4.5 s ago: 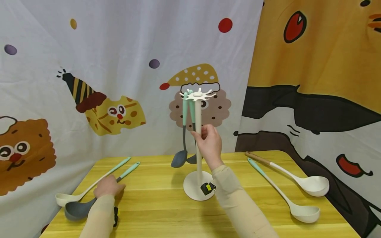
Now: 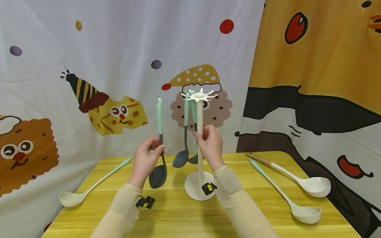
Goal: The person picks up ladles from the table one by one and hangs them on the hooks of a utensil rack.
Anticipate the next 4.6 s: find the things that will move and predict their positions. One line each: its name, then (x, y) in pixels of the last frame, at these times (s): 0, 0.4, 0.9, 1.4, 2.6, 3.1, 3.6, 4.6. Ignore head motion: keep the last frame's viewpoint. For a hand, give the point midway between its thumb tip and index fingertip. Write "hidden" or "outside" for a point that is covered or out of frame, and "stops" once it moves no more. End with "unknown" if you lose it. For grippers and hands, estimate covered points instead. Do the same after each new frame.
grey ladle with mint handle: (161, 144) (167, 142) (176, 142) (181, 141) (187, 141) (193, 140) stops
left hand: (164, 145) (170, 143) (179, 143) (184, 142) (189, 144) (185, 142) (182, 141) (176, 146)

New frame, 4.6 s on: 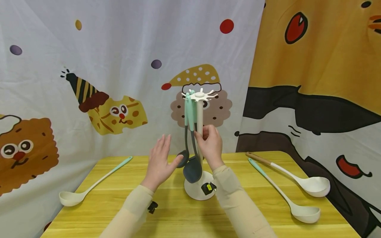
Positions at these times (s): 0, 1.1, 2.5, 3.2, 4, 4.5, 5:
left hand: (176, 146) (156, 154) (127, 164) (115, 167) (106, 177) (100, 183) (98, 189)

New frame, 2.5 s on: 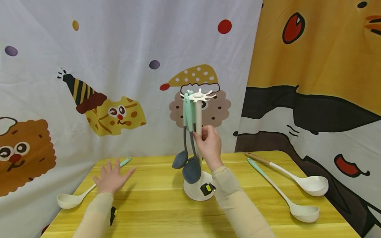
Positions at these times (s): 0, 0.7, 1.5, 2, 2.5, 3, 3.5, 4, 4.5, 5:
white ladle with mint handle: (96, 184) (96, 184) (96, 184) (96, 184) (96, 184) (99, 188) (101, 186) (112, 177) (123, 170) (130, 168)
left hand: (125, 165) (113, 168) (104, 178) (98, 185) (97, 191) (97, 192) (99, 188) (113, 180) (122, 175) (129, 174)

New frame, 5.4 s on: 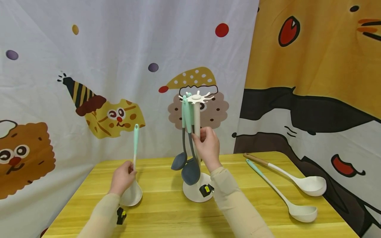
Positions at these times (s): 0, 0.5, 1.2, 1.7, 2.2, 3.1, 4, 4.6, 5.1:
white ladle with mint handle: (135, 166) (144, 161) (163, 156) (174, 153) (182, 152) (190, 153) stops
left hand: (134, 172) (145, 167) (165, 165) (175, 164) (184, 163) (192, 162) (193, 159) (182, 142) (179, 128)

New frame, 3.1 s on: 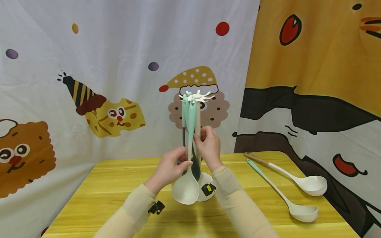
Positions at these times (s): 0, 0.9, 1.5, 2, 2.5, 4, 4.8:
left hand: (192, 162) (193, 158) (182, 142) (179, 128) (180, 117) (185, 96) (185, 96)

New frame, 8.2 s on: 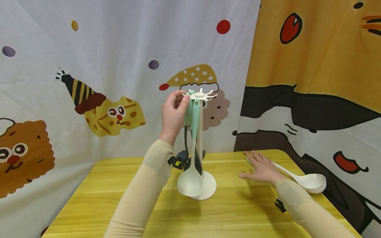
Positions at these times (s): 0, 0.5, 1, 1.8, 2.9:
right hand: (244, 165) (254, 170) (259, 173) (265, 178) (268, 181)

